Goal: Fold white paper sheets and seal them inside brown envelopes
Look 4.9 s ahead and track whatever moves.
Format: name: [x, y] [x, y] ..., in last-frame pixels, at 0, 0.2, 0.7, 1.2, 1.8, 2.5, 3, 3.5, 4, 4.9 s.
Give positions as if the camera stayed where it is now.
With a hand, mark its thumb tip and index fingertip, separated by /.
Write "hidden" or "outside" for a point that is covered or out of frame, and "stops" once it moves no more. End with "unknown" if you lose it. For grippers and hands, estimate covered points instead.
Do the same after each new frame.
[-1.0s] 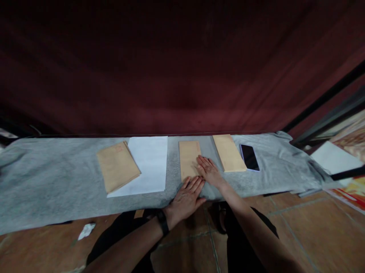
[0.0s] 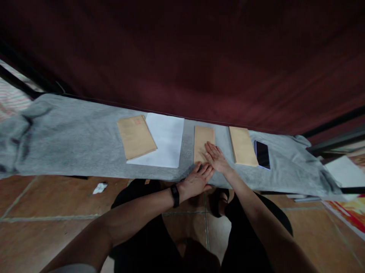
left hand: [212, 188]/[215, 172] [211, 188]/[216, 171] [212, 187]/[214, 173] [206, 177]/[210, 164] [208, 161]/[213, 153] [204, 156]/[204, 146] [202, 157]/[200, 147] [212, 149]/[215, 143] [214, 140]/[215, 134] [210, 166]/[211, 156]
right hand: [206, 155]/[206, 145] [207, 152]/[206, 143] [213, 173]/[209, 162] [210, 178]/[211, 165] [210, 170]/[210, 159] [210, 162]/[213, 153] stops

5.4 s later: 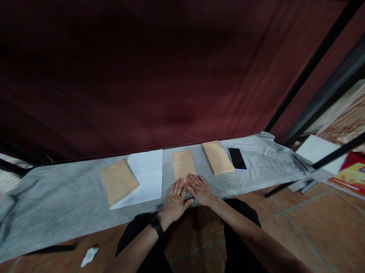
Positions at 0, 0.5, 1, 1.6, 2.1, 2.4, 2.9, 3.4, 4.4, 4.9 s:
brown paper envelope: [185, 167] [185, 167] [185, 167] [185, 167] [185, 167] [185, 167] [184, 167] [182, 158] [187, 167] [186, 168]
left hand: [192, 200]/[187, 185] [197, 196]/[195, 182] [200, 195]/[199, 182] [201, 194]/[198, 182] [198, 199]/[197, 185] [196, 196]/[195, 186] [189, 187]/[193, 183] [184, 177]/[187, 176] [182, 183]/[178, 177] unknown
right hand: [189, 187]/[186, 178] [191, 171]/[190, 165] [189, 167]/[189, 161] [193, 176]/[191, 170] [198, 190]/[195, 183] [199, 192]/[196, 184] [200, 184]/[196, 180] [194, 180]/[192, 176] [198, 181]/[197, 176] [188, 195]/[187, 185]

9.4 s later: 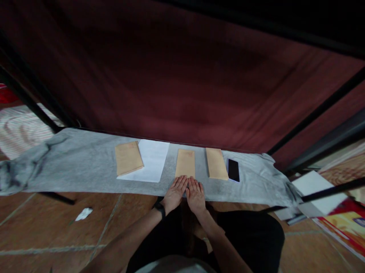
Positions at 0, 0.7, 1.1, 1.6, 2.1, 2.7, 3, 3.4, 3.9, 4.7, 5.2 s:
left hand: [178, 196]/[188, 181] [178, 197]/[188, 181] [181, 198]/[188, 181] [188, 182]/[192, 175] [194, 161]/[195, 154] [189, 173]/[191, 165] [184, 184]/[187, 175] [182, 192]/[186, 181] [180, 188]/[182, 179] [185, 193]/[183, 180] [186, 197]/[184, 182]

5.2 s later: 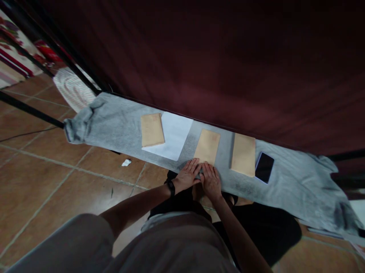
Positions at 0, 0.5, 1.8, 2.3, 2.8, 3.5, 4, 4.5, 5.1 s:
left hand: [200, 181]/[201, 166] [199, 177]/[198, 162] [198, 161]/[199, 155] [207, 159]/[205, 157] [215, 168]/[212, 166] [218, 167]/[213, 168] [212, 168]/[207, 165] [206, 165]/[200, 163] [217, 159]/[219, 150]
right hand: [202, 175]/[202, 165] [209, 176]/[212, 166] [205, 174]/[206, 165] [208, 170]/[209, 160] [215, 166]/[212, 169] [214, 171]/[213, 162] [219, 164]/[209, 169] [208, 178]/[210, 167] [209, 178]/[209, 168]

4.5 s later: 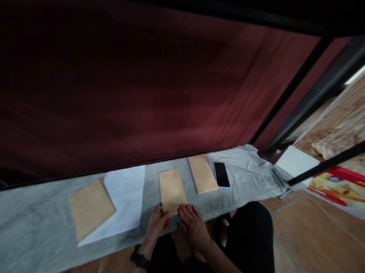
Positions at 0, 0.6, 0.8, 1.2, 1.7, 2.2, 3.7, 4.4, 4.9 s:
left hand: [173, 209]/[167, 211] [182, 195]/[180, 183] [183, 190]/[180, 179] [185, 193]/[181, 182] [182, 224]/[180, 205] [179, 233]/[177, 213] [173, 231]/[178, 212] stops
right hand: [180, 224]/[177, 210] [182, 223]/[177, 211] [182, 222]/[176, 210] [183, 222]/[177, 211] [185, 224]/[178, 212] [188, 219]/[184, 207] [182, 226]/[179, 211] stops

